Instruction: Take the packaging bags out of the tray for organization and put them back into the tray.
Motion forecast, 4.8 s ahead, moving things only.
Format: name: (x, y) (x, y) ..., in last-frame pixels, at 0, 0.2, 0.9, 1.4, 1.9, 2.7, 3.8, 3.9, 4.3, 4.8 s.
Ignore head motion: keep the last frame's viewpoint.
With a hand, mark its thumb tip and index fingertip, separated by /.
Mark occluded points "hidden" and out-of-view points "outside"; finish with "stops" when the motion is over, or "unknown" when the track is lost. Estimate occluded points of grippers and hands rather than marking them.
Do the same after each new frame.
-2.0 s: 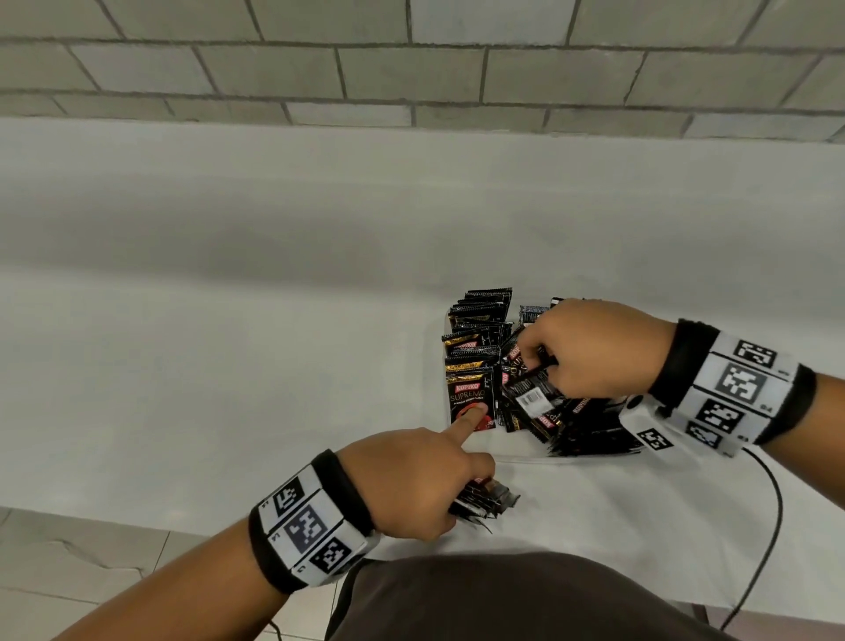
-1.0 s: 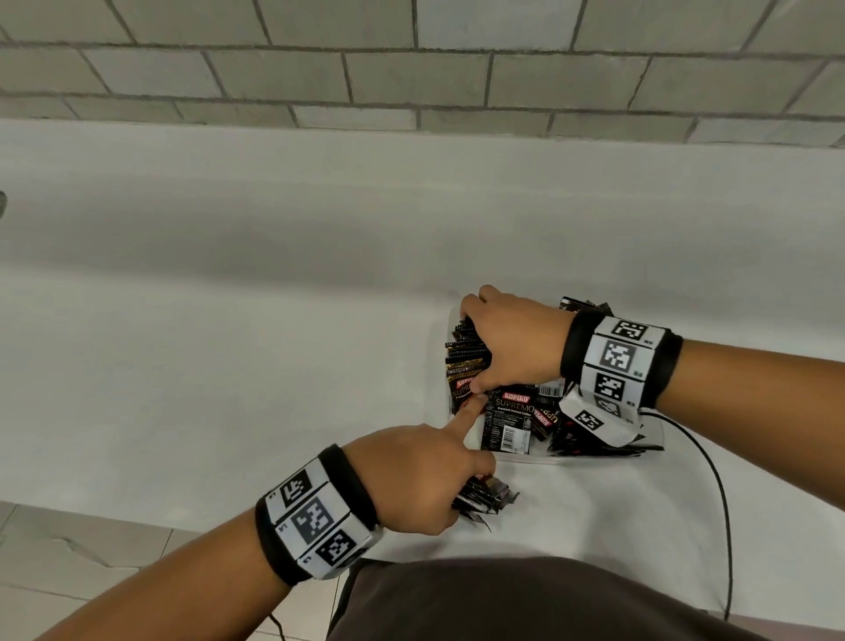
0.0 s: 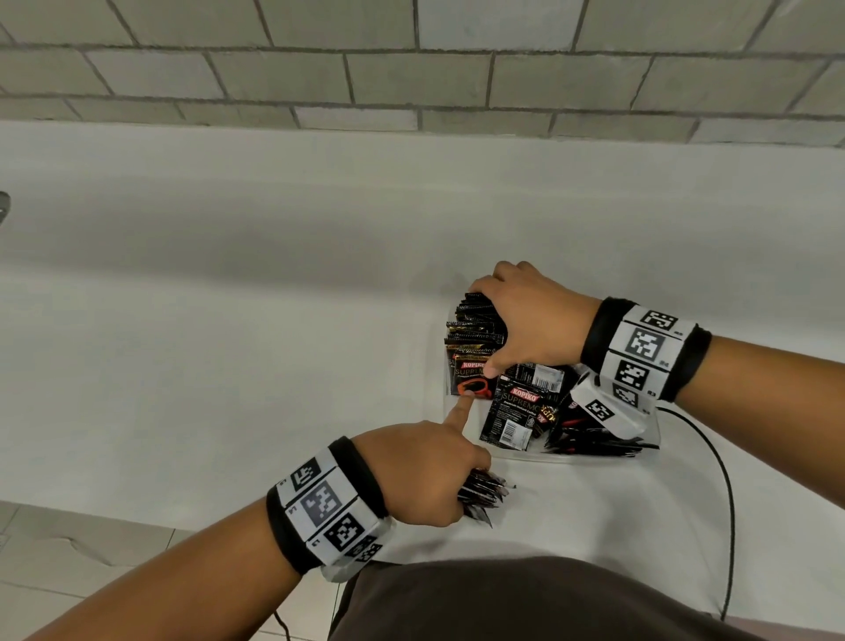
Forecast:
bunch of black coffee sachets: (483, 492) (483, 493) (481, 493) (482, 494) (482, 493) (473, 492) (407, 323) (407, 313) (421, 321) (355, 325)
black sachet with red cup: hidden hidden hidden hidden hidden hidden (450, 347) (451, 337) (472, 349) (466, 397)
left hand: (457, 494)/(477, 475) (458, 494)/(480, 474) (454, 496)/(477, 477) (456, 497)/(478, 476) (459, 499)/(481, 477) (454, 502)/(478, 478) (447, 340)/(458, 324) (449, 330)/(462, 314) (463, 357)/(460, 320) (387, 333)/(393, 320)
right hand: (484, 378)/(472, 292) (484, 381)/(464, 285) (499, 378)/(489, 277) (516, 331)/(508, 322) (507, 332)/(509, 320) (492, 367)/(504, 359) (473, 329)/(479, 316) (464, 328)/(452, 320) (466, 327)/(476, 281) (488, 372)/(492, 369)

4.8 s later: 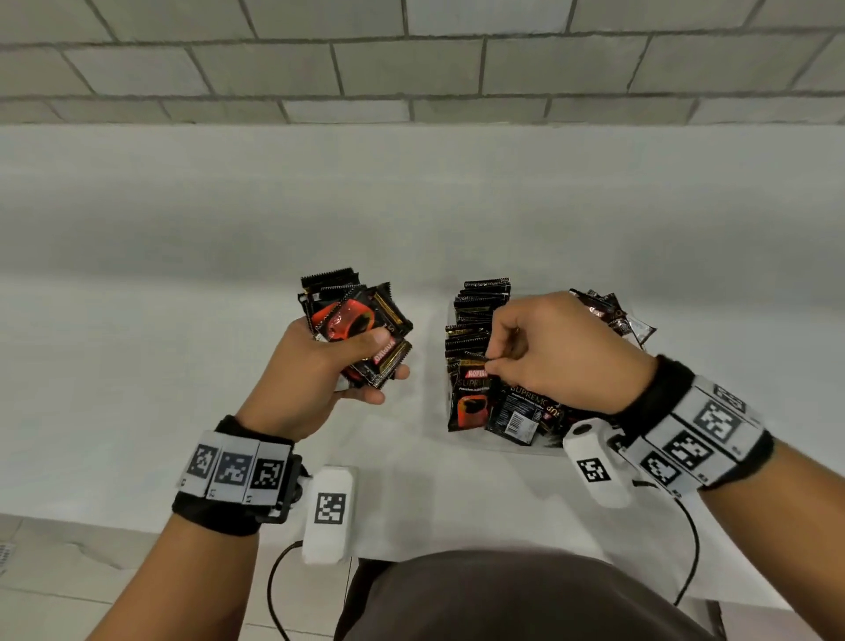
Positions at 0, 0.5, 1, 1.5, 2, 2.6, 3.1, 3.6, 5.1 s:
bunch of black coffee sachets: (353, 325) (364, 335) (399, 337) (394, 335) (354, 332) (385, 351) (489, 492) (483, 484) (491, 475)
black sachet with red cup: (469, 394) (472, 396) (474, 411) (474, 411) (474, 411) hidden hidden hidden hidden
black sachet with red cup: (351, 321) (359, 332) (405, 333) (445, 317) (492, 390) (487, 413) (487, 413) hidden hidden
left hand: (385, 332)/(391, 318) (394, 346)/(399, 330) (432, 348)/(443, 336) (431, 353)/(442, 325) (379, 342)/(386, 324) (407, 376)/(417, 349) (463, 503)/(499, 478) (453, 491)/(484, 468) (461, 484)/(482, 454)
right hand: (490, 368)/(494, 364) (496, 376)/(492, 381) (443, 346)/(467, 316) (485, 341)/(482, 310) (494, 375)/(475, 350) (526, 350)/(518, 350) (532, 384)/(526, 381) (532, 373)/(529, 368) (493, 363)/(485, 353)

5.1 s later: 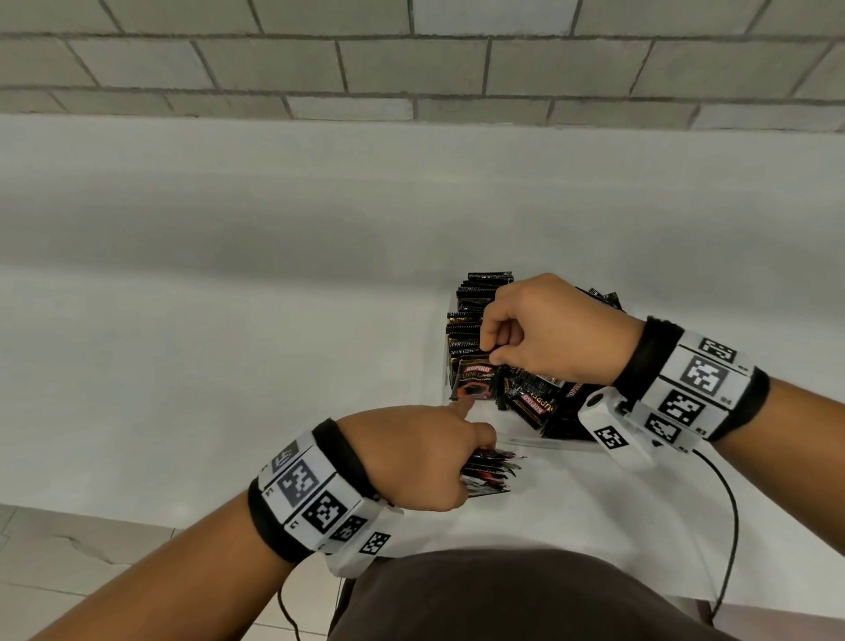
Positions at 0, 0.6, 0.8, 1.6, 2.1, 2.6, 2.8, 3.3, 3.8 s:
bunch of black coffee sachets: (487, 472) (450, 365) (413, 304) (407, 310) (409, 301) (376, 317) (377, 316) (377, 305) (345, 313)
black sachet with red cup: hidden hidden hidden (469, 292) (465, 326) (470, 393) (474, 399) (479, 400) hidden
black sachet with red cup: hidden hidden hidden hidden (431, 299) (421, 323) (426, 318) (439, 324) (484, 389)
left hand: (458, 481)/(479, 451) (459, 397)/(486, 340) (443, 328)/(444, 303) (433, 304)/(455, 295) (443, 324)/(451, 299) (399, 328)/(407, 313) (397, 339)/(404, 314) (406, 337)/(416, 306) (361, 328)/(387, 299)
right hand: (492, 360)/(484, 350) (497, 332)/(490, 332) (486, 324)/(483, 308) (492, 303)/(490, 299) (492, 309)/(497, 297) (479, 387)/(484, 378) (473, 384)/(486, 372) (489, 328)/(476, 310) (496, 371)/(500, 362)

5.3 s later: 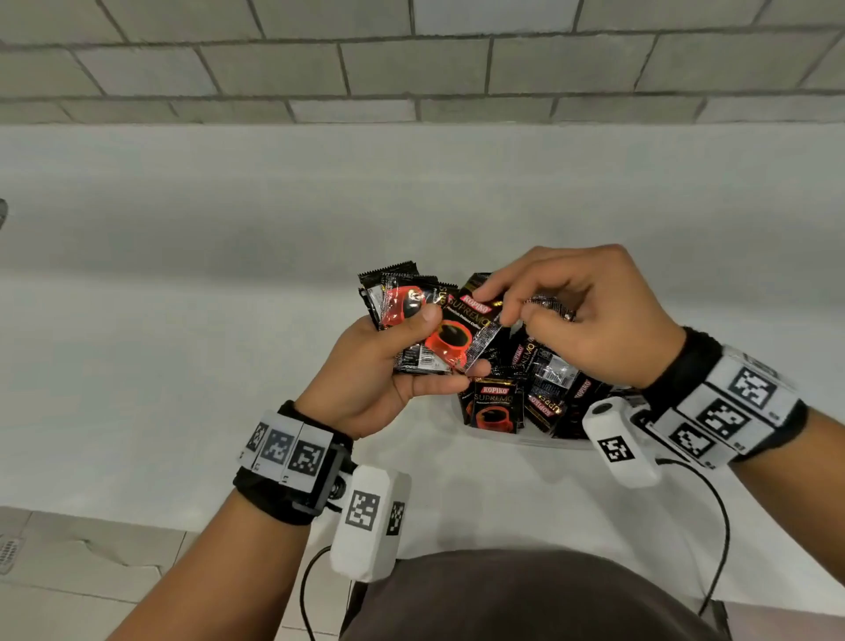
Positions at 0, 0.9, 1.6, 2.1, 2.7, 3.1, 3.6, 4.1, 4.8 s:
bunch of black coffee sachets: (407, 312) (328, 303) (376, 338) (412, 312) (369, 322) (389, 333) (423, 332) (377, 330) (408, 319)
black sachet with red cup: (461, 332) (392, 347) (384, 353) (483, 293) (497, 406) (487, 408) (496, 414) hidden hidden
black sachet with red cup: hidden hidden hidden hidden (384, 314) (407, 337) (464, 343) (492, 405) (497, 411)
black sachet with red cup: hidden hidden hidden hidden hidden hidden hidden (405, 335) (471, 360)
left hand: (440, 311)/(467, 316) (354, 312)/(359, 298) (382, 354)/(385, 326) (434, 318)/(443, 294) (392, 320)/(410, 316) (420, 344)/(431, 332) (466, 358)/(474, 335) (395, 339)/(413, 327) (453, 349)/(442, 328)
right hand: (526, 308)/(509, 318) (508, 293)/(498, 288) (537, 298)/(528, 296) (504, 287)/(510, 280) (499, 380)/(502, 373) (501, 397)/(506, 391) (491, 341)/(497, 326) (491, 402)/(495, 376) (491, 339)/(483, 318)

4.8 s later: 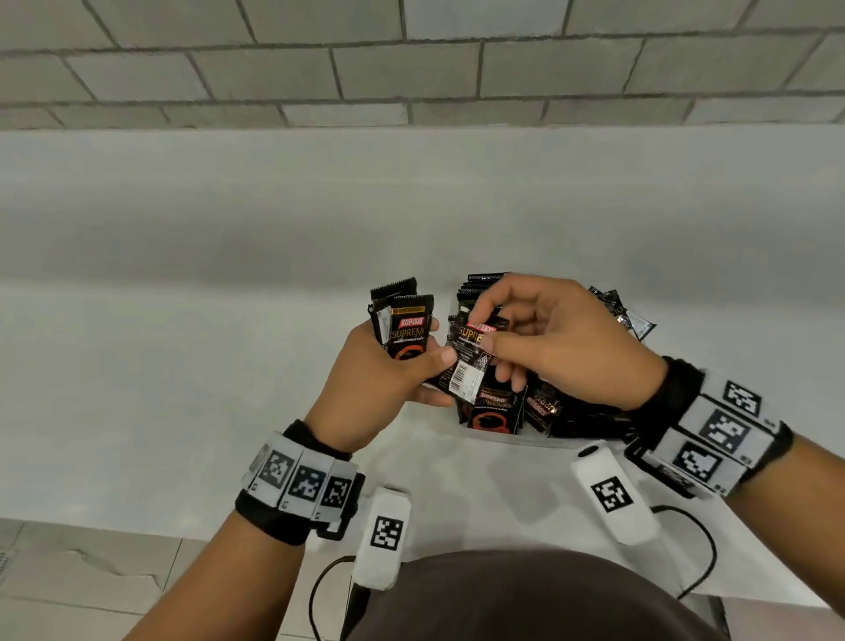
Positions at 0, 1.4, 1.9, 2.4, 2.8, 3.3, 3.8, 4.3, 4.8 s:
bunch of black coffee sachets: (403, 321) (408, 336) (371, 336) (424, 349) (461, 338) (430, 322) (462, 368) (406, 331) (442, 352)
black sachet with red cup: (466, 361) (474, 365) (492, 412) (494, 411) hidden hidden hidden hidden hidden
left hand: (448, 350)/(436, 329) (455, 380)/(459, 356) (391, 346)/(411, 334) (453, 382)/(440, 361) (460, 372)/(463, 338) (467, 355)/(446, 329) (469, 399)/(468, 357) (440, 371)/(441, 347) (473, 375)/(490, 356)
right hand: (485, 340)/(477, 319) (481, 341)/(475, 298) (488, 414)/(507, 387) (505, 424)/(495, 361) (500, 420)/(503, 376) (491, 428)/(498, 360) (508, 420)/(521, 384) (519, 401)/(533, 371) (497, 348)/(500, 324)

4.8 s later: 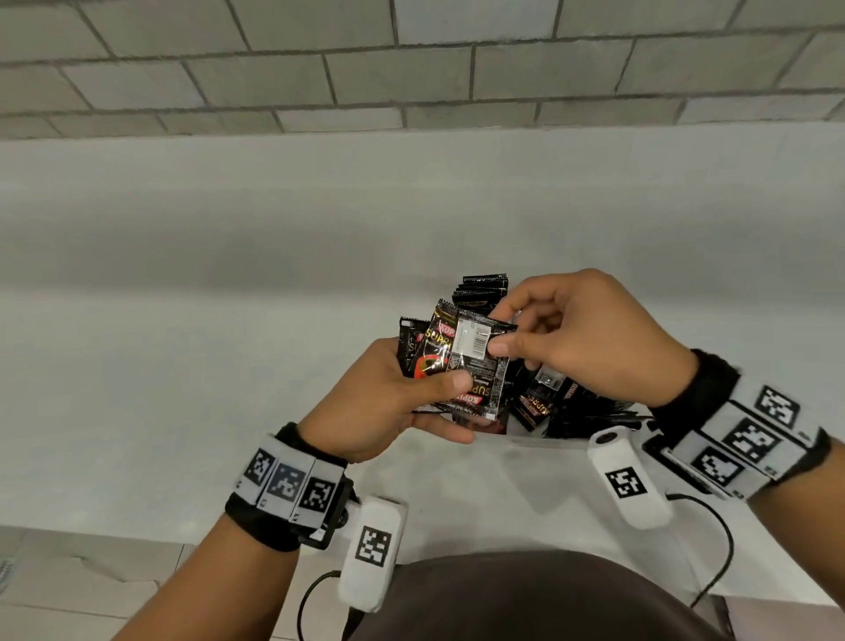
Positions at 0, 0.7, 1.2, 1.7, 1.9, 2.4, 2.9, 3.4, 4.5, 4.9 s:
bunch of black coffee sachets: (436, 354) (422, 338) (380, 331) (401, 332) (406, 339) (418, 363) (440, 355) (448, 368) (437, 358) (411, 334)
row of upright black coffee sachets: (478, 304) (478, 304) (478, 304) (478, 304) (478, 304) (478, 304) (478, 304) (478, 347) stops
black sachet with red cup: (475, 357) (458, 343) (494, 381) (485, 408) (488, 415) hidden hidden hidden hidden hidden
black sachet with red cup: hidden (416, 334) (385, 331) (418, 327) (460, 341) (504, 362) (490, 389) (484, 407) (476, 407) (481, 415)
left hand: (466, 377)/(483, 358) (452, 351)/(465, 333) (392, 336)/(412, 326) (414, 347)/(431, 333) (448, 364)/(460, 346) (471, 428)/(443, 381) (459, 398)/(452, 379) (471, 410)/(465, 384) (460, 410)/(447, 373) (461, 409)/(431, 340)
right hand: (490, 350)/(492, 326) (501, 366)/(480, 365) (500, 360)/(506, 349) (485, 395)/(488, 381) (487, 324)/(490, 306) (523, 340)/(510, 298) (508, 399)/(506, 388) (497, 429)/(515, 373) (500, 438)/(512, 383) (506, 415)/(505, 321)

